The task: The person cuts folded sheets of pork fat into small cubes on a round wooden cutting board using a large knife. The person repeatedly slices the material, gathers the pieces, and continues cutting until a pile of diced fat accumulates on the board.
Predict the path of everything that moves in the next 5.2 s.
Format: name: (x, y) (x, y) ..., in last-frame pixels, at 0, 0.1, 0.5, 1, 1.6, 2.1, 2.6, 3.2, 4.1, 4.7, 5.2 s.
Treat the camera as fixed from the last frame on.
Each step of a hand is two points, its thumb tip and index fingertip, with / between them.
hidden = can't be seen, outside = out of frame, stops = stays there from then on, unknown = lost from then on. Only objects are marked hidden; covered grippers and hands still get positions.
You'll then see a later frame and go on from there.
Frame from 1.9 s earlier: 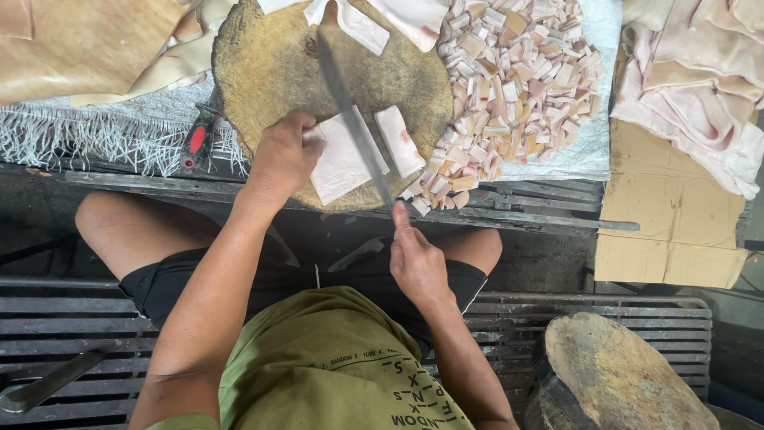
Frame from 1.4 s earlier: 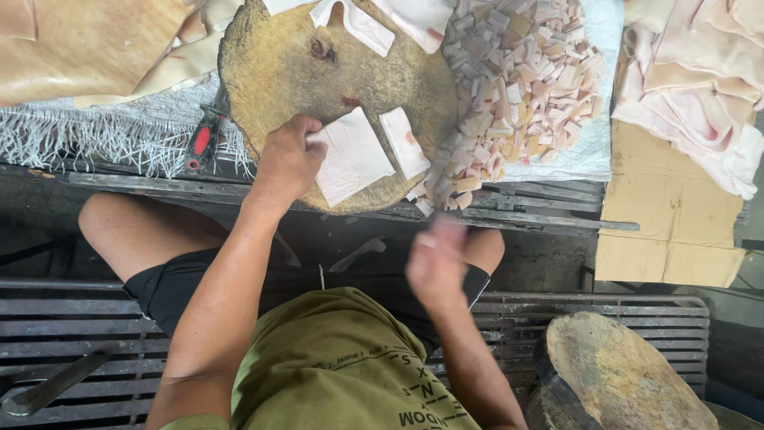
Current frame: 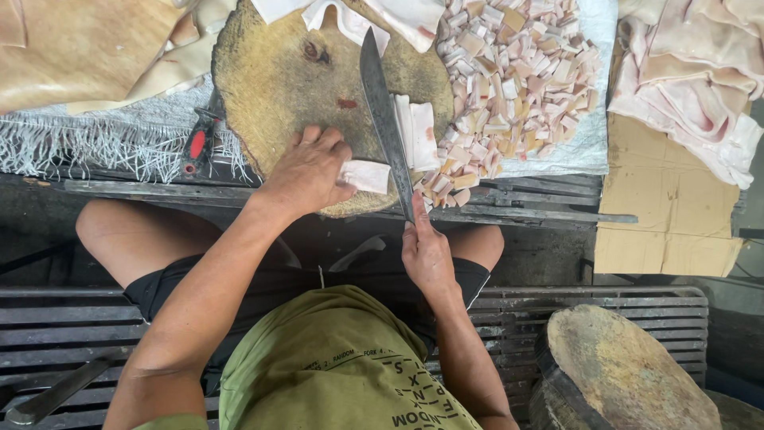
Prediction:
large knife: (389, 137) (387, 135) (447, 126) (375, 150) (402, 132) (376, 156) (374, 151) (371, 146) (357, 163) (450, 150) (440, 169)
short wide strip of pork fat: hidden hidden (393, 86) (393, 86) (393, 86) (393, 86) (393, 86) (393, 86) (393, 86) (406, 108) (393, 116)
left hand: (348, 193)/(345, 160) (349, 191)/(349, 157) (333, 195)/(332, 162) (324, 198)/(328, 163) (321, 211)/(333, 180) (314, 210)/(335, 184) (323, 204)/(342, 182) (326, 201)/(343, 179) (336, 188)/(339, 178) (382, 92)/(406, 88) (373, 123)/(366, 88)
right hand: (409, 230)/(420, 192) (413, 229)/(424, 192) (447, 240)/(471, 211) (431, 245)/(430, 213) (423, 237)/(436, 203) (415, 254)/(423, 221) (411, 256)/(419, 220) (411, 259)/(421, 223) (405, 264)/(412, 230) (449, 243)/(465, 209) (446, 267)/(459, 231)

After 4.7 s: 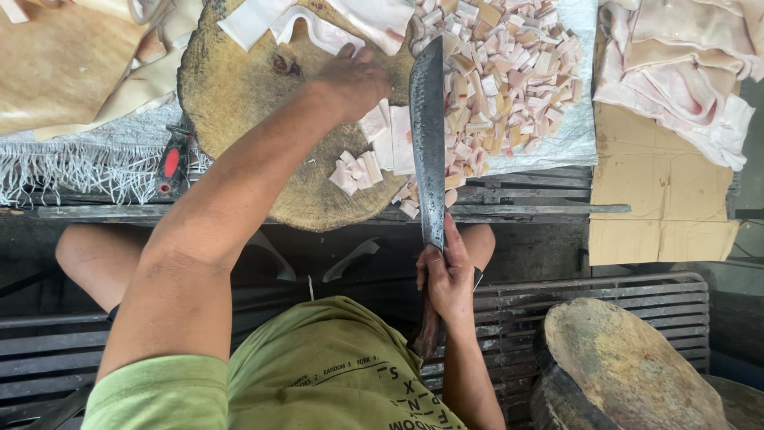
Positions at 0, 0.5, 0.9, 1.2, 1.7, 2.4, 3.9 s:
large knife: (429, 155) (421, 175) (371, 184) (361, 194) (382, 158) (374, 158) (369, 168)
short wide strip of pork fat: (374, 119) (359, 129) (301, 121) (305, 112) (320, 166) (330, 185) (330, 184)
left hand: (356, 101)/(381, 94) (349, 133)/(339, 98) (306, 100)/(288, 76) (294, 136)/(270, 103) (301, 187)/(305, 160) (307, 212)/(308, 187) (312, 198)/(309, 182)
right hand: (434, 249)/(448, 213) (432, 273)/(443, 237) (413, 287)/(420, 248) (405, 298)/(409, 257) (411, 253)/(419, 216) (411, 267)/(420, 230) (401, 269)/(411, 229)

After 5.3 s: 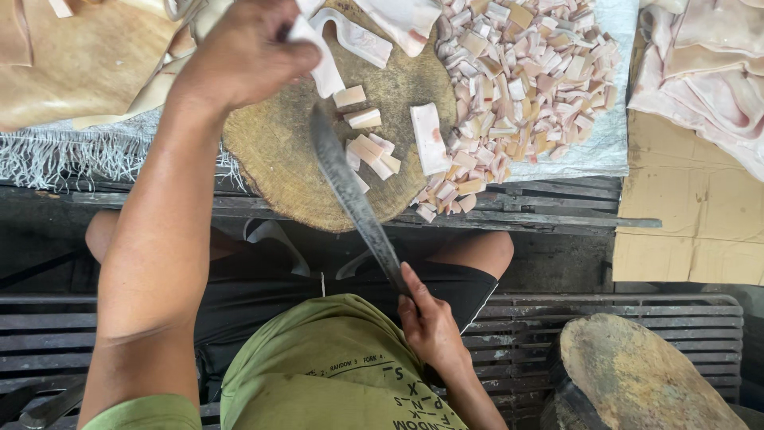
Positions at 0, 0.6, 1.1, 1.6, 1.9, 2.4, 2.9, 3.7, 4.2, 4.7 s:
large knife: (356, 203) (404, 149) (376, 169) (366, 173) (410, 151) (472, 161) (498, 177) (365, 205) (402, 142) (377, 160)
narrow strip of pork fat: (318, 57) (350, 176) (342, 183) (334, 185) (337, 184) hidden hidden hidden hidden hidden
red-stained strip of pork fat: (430, 139) (430, 139) (430, 139) (430, 139) (430, 139) (430, 139) (445, 151) (300, 133) (341, 177) (334, 180)
left hand: (317, 52)/(306, 47) (333, 205)/(327, 174) (317, 198)/(318, 182) (322, 197)/(322, 183) (324, 198)/(321, 186) (397, 136)/(411, 108) (419, 135)/(419, 123) (293, 138)/(294, 123) (321, 181)/(319, 161) (319, 184)/(317, 170)
right hand: (406, 301)/(411, 260) (429, 252)/(441, 217) (414, 274)/(421, 240) (411, 281)/(417, 244) (416, 284)/(429, 253) (465, 263)/(482, 226) (479, 268)/(502, 236) (414, 290)/(419, 251) (432, 258)/(444, 222) (415, 267)/(422, 231)

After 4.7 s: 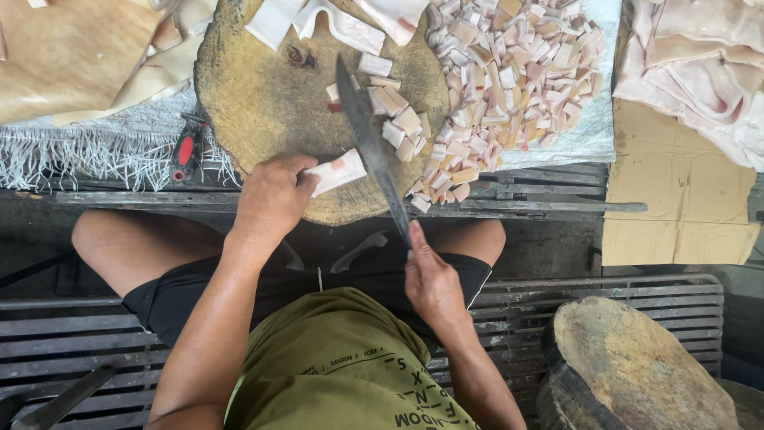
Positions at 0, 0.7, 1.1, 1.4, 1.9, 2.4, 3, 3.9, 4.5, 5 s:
large knife: (372, 153) (449, 132) (374, 138) (341, 157) (335, 163) (336, 181) (476, 110) (443, 146) (416, 134) (408, 148)
long flat strip of pork fat: (275, 20) (275, 20) (275, 20) (275, 20) (275, 20) (275, 20) (297, 0) (330, 186) (339, 173) (343, 178)
left hand: (315, 178)/(313, 164) (318, 178)/(316, 169) (321, 178)/(315, 169) (325, 176)/(318, 170) (320, 178)/(309, 163) (281, 148)/(273, 128) (287, 43)/(261, 4) (315, 186)/(316, 174) (309, 178)/(308, 163) (313, 178)/(315, 163)
right hand: (413, 259)/(420, 223) (436, 265)/(461, 238) (418, 265)/(429, 230) (395, 271)/(399, 232) (393, 273)/(395, 234) (407, 276)/(409, 237) (467, 210)/(485, 175) (444, 249)/(461, 212) (439, 256)/(456, 222) (436, 261)/(451, 224)

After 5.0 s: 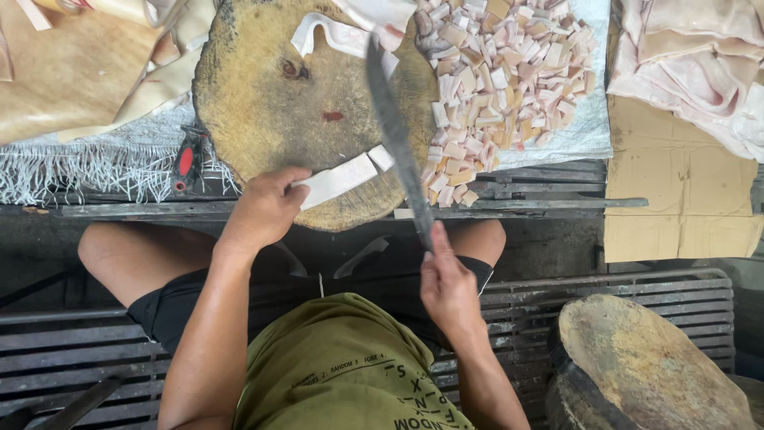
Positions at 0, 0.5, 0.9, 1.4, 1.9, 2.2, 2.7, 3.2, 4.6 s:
large knife: (399, 149) (398, 150) (370, 161) (367, 159) (368, 151) (342, 168) (343, 191) (459, 136) (498, 122)
long curled strip of pork fat: (338, 35) (338, 35) (338, 35) (338, 35) (338, 35) (338, 35) (338, 35) (346, 44) (376, 171)
left hand: (305, 182)/(307, 167) (315, 183)/(315, 169) (318, 179)/(318, 169) (323, 181)/(321, 172) (327, 182)/(318, 172) (312, 174)/(301, 160) (280, 139)/(265, 120) (331, 63)/(330, 14) (354, 184)/(357, 158)
right hand: (431, 261)/(444, 224) (433, 262)/(444, 228) (416, 266)/(421, 230) (412, 266)/(420, 230) (411, 272)/(418, 236) (402, 270)/(405, 236) (411, 280)/(420, 241) (461, 225)/(478, 197) (452, 260)/(474, 233)

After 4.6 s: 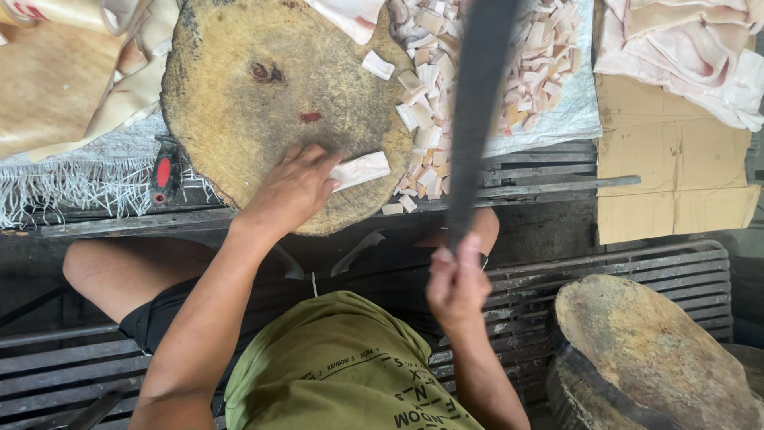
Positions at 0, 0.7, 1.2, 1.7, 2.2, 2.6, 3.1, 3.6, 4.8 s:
large knife: (475, 113) (369, 150) (369, 146) (374, 146) (386, 140) (349, 161) (411, 133) (460, 84) (443, 110)
long curled strip of pork fat: (356, 171) (329, 186) (325, 189) (323, 193) (320, 190) (319, 186) hidden hidden hidden
large sheet of pork fat: (350, 16) (350, 16) (350, 16) (350, 16) (350, 16) (350, 16) (350, 16) outside (333, 160)
left hand: (335, 185)/(337, 158) (276, 220)/(297, 195) (286, 219)/(300, 197) (292, 214)/(306, 193) (298, 211)/(306, 194) (294, 214)/(306, 200) (280, 131)/(283, 117) outside/(356, 9) (265, 152)/(238, 142)
right hand: (439, 255)/(457, 227) (416, 260)/(423, 226) (418, 265)/(425, 230) (416, 273)/(428, 241) (418, 275)/(431, 246) (400, 269)/(405, 232) (446, 210)/(454, 182) (455, 175)/(472, 149) (441, 206)/(455, 174)

